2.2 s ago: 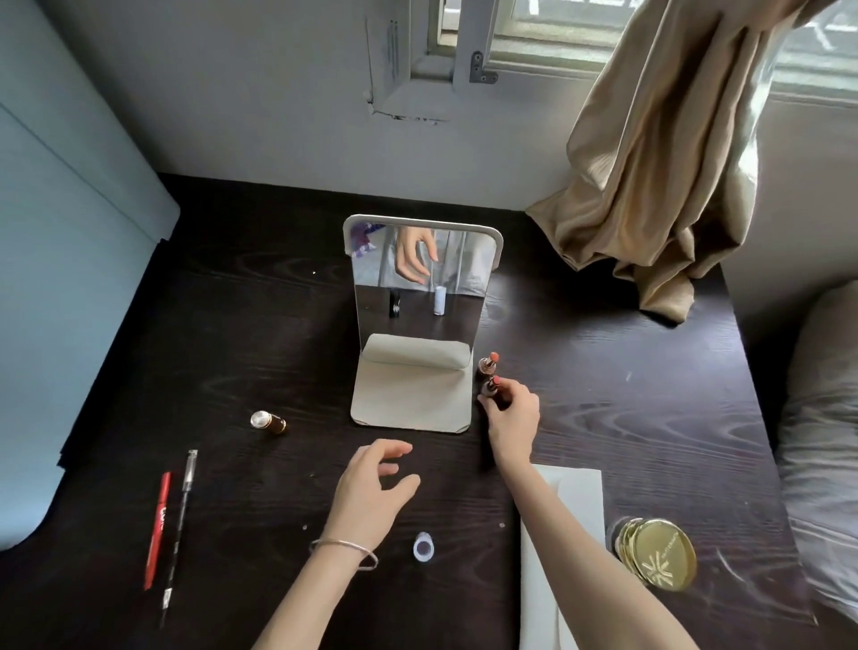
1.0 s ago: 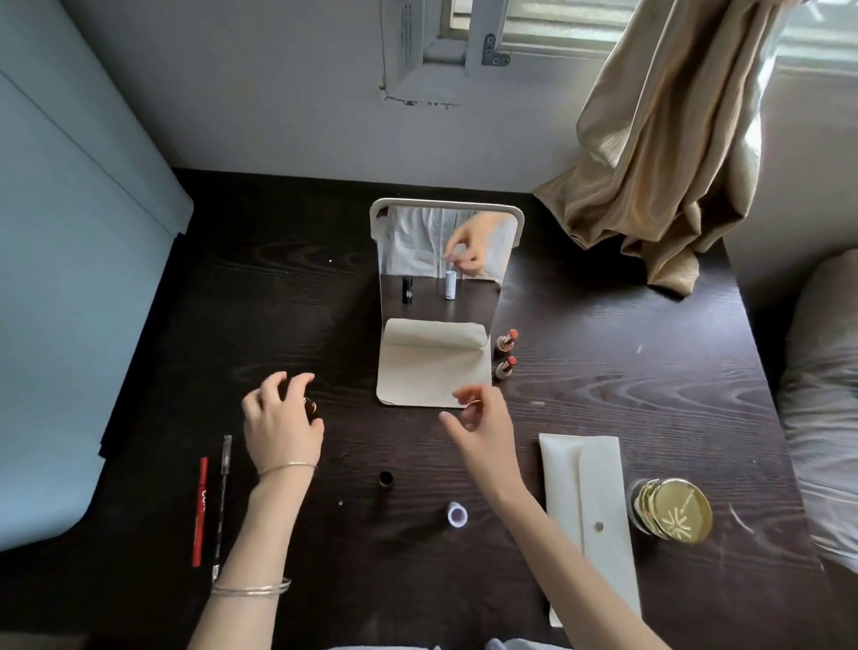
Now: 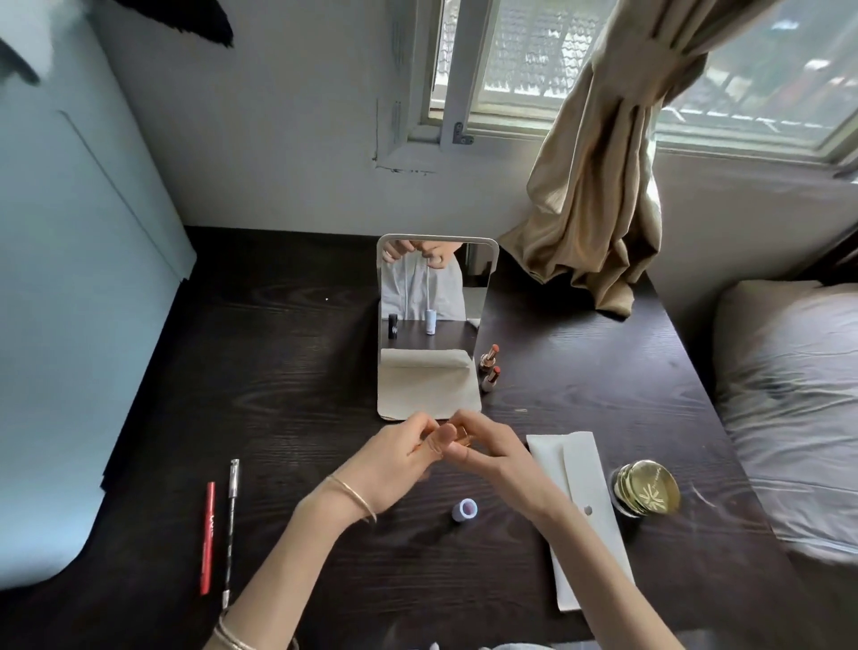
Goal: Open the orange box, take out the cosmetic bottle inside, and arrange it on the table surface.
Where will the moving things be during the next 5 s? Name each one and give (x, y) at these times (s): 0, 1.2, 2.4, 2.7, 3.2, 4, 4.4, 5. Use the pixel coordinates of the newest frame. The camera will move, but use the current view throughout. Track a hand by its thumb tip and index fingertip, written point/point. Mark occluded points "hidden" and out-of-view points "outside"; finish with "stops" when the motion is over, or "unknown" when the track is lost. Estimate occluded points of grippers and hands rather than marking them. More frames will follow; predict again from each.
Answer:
gold lipstick: (459, 437) (467, 463) (462, 464) (459, 462) (455, 454) (505, 402) (495, 401) (494, 399)
gold lipstick cap: (436, 442) (425, 528) (410, 525) stops
left hand: (461, 429)/(449, 447) (432, 537)/(435, 515) (466, 451)/(427, 401) (468, 451)/(425, 398) (462, 440)/(422, 392) (458, 438)/(453, 414) (442, 437)/(441, 417) (397, 498)/(399, 461)
right hand: (436, 442)/(445, 450) (467, 488)/(464, 472) (477, 458)/(443, 478) (472, 455)/(445, 451) (471, 449)/(446, 453) (490, 410)/(495, 401) (485, 413)/(489, 403) (435, 480)/(421, 464)

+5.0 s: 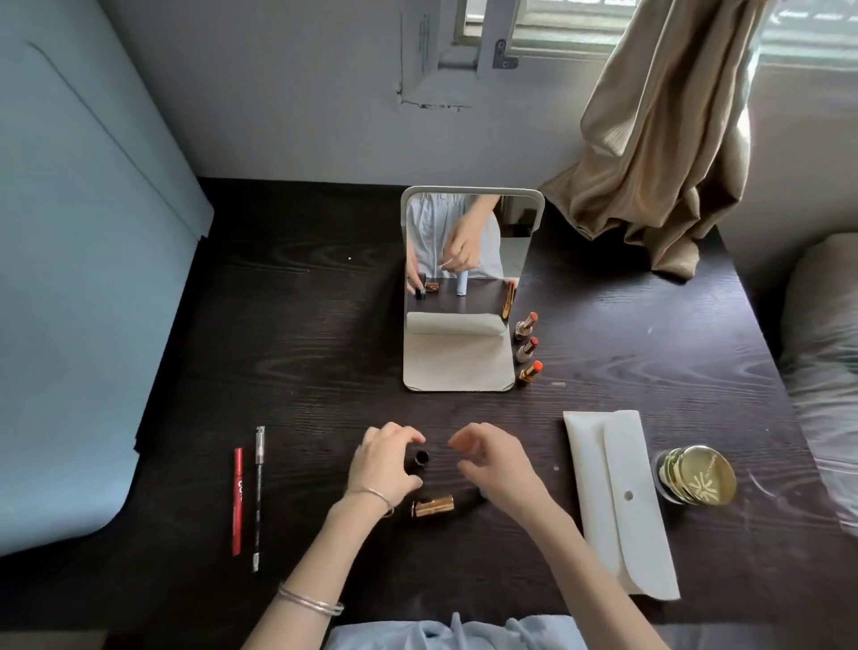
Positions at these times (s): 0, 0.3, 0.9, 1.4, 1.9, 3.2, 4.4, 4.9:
black lipstick cap: (418, 460) (423, 422) (369, 336) (381, 334) (388, 324) (386, 320) (396, 342) (394, 338)
lavender lipstick cap: (490, 491) (490, 491) (490, 491) (490, 491) (492, 490) (367, 306) (394, 316) (394, 316)
left hand: (422, 474)/(425, 436) (437, 435)/(431, 425) (383, 345)/(374, 333) (385, 346)/(370, 320) (492, 500)/(505, 472) (370, 315)/(370, 300) (367, 337)/(372, 312) (371, 368)/(376, 350)
right hand: (463, 459)/(448, 442) (438, 461)/(431, 431) (444, 411)/(436, 394) (515, 446)/(470, 437) (523, 505)/(500, 477) (385, 332)/(389, 304) (389, 350)/(394, 340) (390, 351)/(400, 338)

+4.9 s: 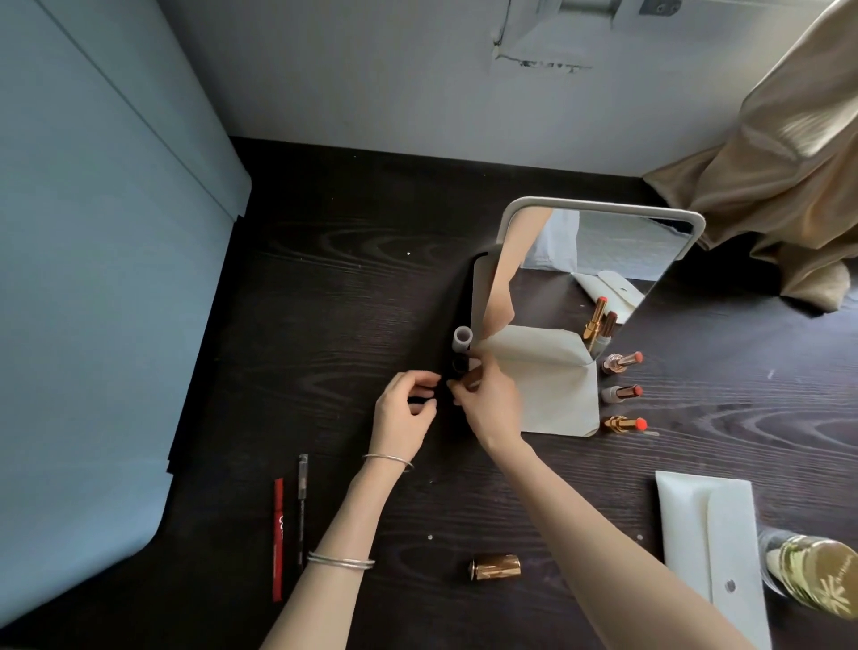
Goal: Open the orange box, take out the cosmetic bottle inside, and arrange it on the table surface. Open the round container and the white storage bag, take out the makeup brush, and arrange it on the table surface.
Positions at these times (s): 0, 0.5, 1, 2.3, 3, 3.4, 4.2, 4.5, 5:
gold lipstick cap: (496, 567) (499, 579) (480, 470) (457, 397) stops
round gold compact: (828, 576) (828, 576) (828, 576) (828, 576) (828, 576) (828, 576) (826, 571) (751, 562) (549, 564)
left hand: (431, 400)/(439, 379) (497, 586)/(497, 544) (484, 483)/(480, 455) (432, 426)/(431, 401) (409, 560)/(429, 539) (546, 569)/(577, 573) (716, 594)/(745, 590) (727, 559)/(737, 536) (535, 519)/(555, 503)
right hand: (454, 379)/(465, 362) (523, 573)/(501, 542) (466, 486)/(462, 455) (456, 453)/(450, 438) (423, 557)/(424, 572) (545, 573)/(545, 576) (811, 581)/(813, 534) (729, 588)/(737, 511) (527, 587)/(527, 500)

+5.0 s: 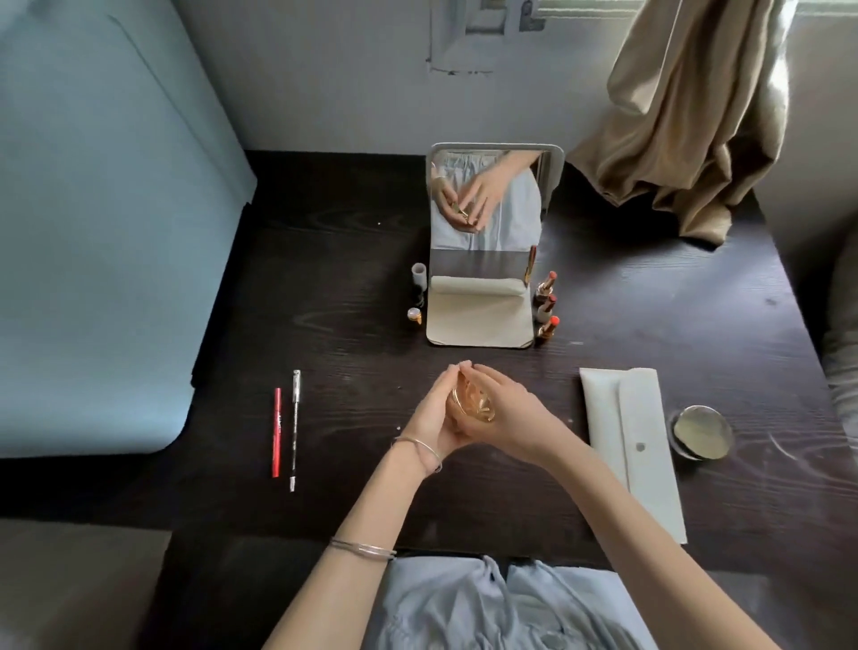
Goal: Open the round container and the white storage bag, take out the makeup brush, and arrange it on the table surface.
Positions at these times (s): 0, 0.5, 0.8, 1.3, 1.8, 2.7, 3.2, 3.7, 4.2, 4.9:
round gold compact: (472, 398) (443, 383) (453, 389) (464, 396) (460, 396) (448, 404) (436, 403) (426, 413) (377, 410) (384, 338)
left hand: (459, 365)/(479, 363) (438, 360)/(456, 357) (458, 382)/(460, 357) (461, 386)/(468, 368) (474, 395)/(472, 378) (448, 386)/(454, 372) (445, 410)/(448, 375) (439, 406)/(438, 394) (381, 398)/(380, 376) (382, 322)/(362, 330)
right hand: (453, 407)/(456, 358) (442, 398)/(432, 354) (449, 382)/(441, 354) (469, 401)/(458, 364) (460, 408)/(449, 373) (479, 382)/(471, 353) (480, 366)/(471, 369) (462, 361)/(449, 362) (391, 328)/(391, 320) (416, 377)/(411, 379)

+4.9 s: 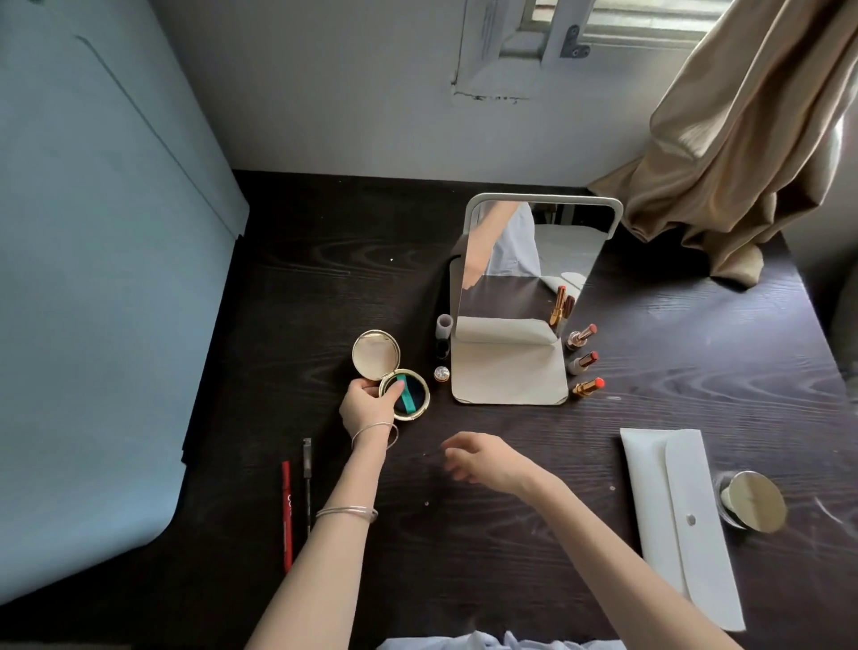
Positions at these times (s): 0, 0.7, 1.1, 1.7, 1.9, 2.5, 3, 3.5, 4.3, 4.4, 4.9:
round cream jar: (745, 501) (745, 501) (745, 501) (735, 497) (735, 492) (679, 469) (553, 489) (563, 481) (560, 477) (566, 480) (626, 435)
shiny round jar lid: (757, 501) (757, 501) (757, 501) (749, 495) (748, 490) (694, 462) (560, 478) (570, 475) (573, 471) (585, 480) (682, 424)
white storage pouch: (678, 521) (678, 521) (678, 521) (682, 526) (687, 526) (637, 566) (543, 584) stops
left hand: (403, 379)/(380, 386) (393, 372)/(358, 374) (533, 464)/(546, 463) (680, 485)/(684, 461) (702, 473)/(698, 438) (638, 497)/(635, 465) (572, 521)/(540, 454) (573, 519)/(555, 453) (588, 526)/(561, 452) (597, 519)/(568, 452) (650, 464)/(610, 409)
right hand: (449, 450)/(440, 447) (480, 445)/(469, 441) (565, 465)/(554, 449) (739, 514)/(729, 469) (732, 509)/(725, 470) (675, 476)/(677, 438) (545, 494)/(551, 440) (555, 505)/(540, 433) (559, 496)/(573, 451) (579, 514)/(571, 451) (683, 452)/(680, 406)

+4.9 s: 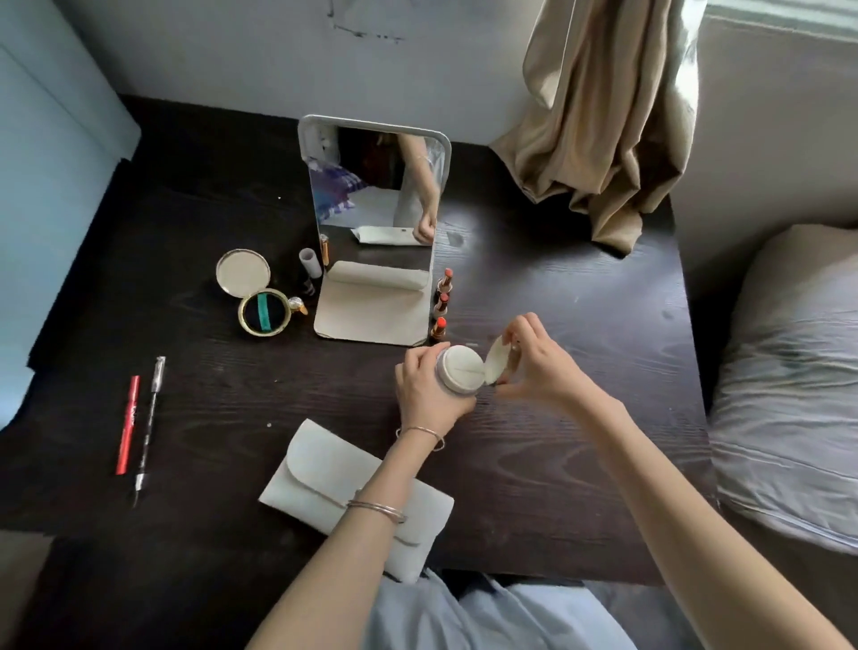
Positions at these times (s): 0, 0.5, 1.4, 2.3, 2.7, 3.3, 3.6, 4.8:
round cream jar: (460, 371) (484, 348) (477, 343) stops
shiny round jar lid: (500, 359) (520, 315) (507, 312) stops
red cosmetic pencil: (127, 425) (127, 425) (127, 425) (127, 425) (127, 425) (129, 404) (145, 369) (262, 357)
left hand: (475, 398)/(450, 347) (509, 359)/(457, 335) (499, 354)/(450, 342) (412, 388)/(372, 369) (267, 397)/(235, 376) (135, 413)/(121, 401) (135, 378)/(135, 369) (258, 351)/(253, 370)
right hand: (501, 386)/(505, 344) (521, 347)/(524, 308) (516, 339)/(509, 296) (460, 368)/(471, 309) (336, 385)/(357, 328) (173, 429)/(206, 378) (192, 384)/(202, 367) (271, 337)/(265, 350)

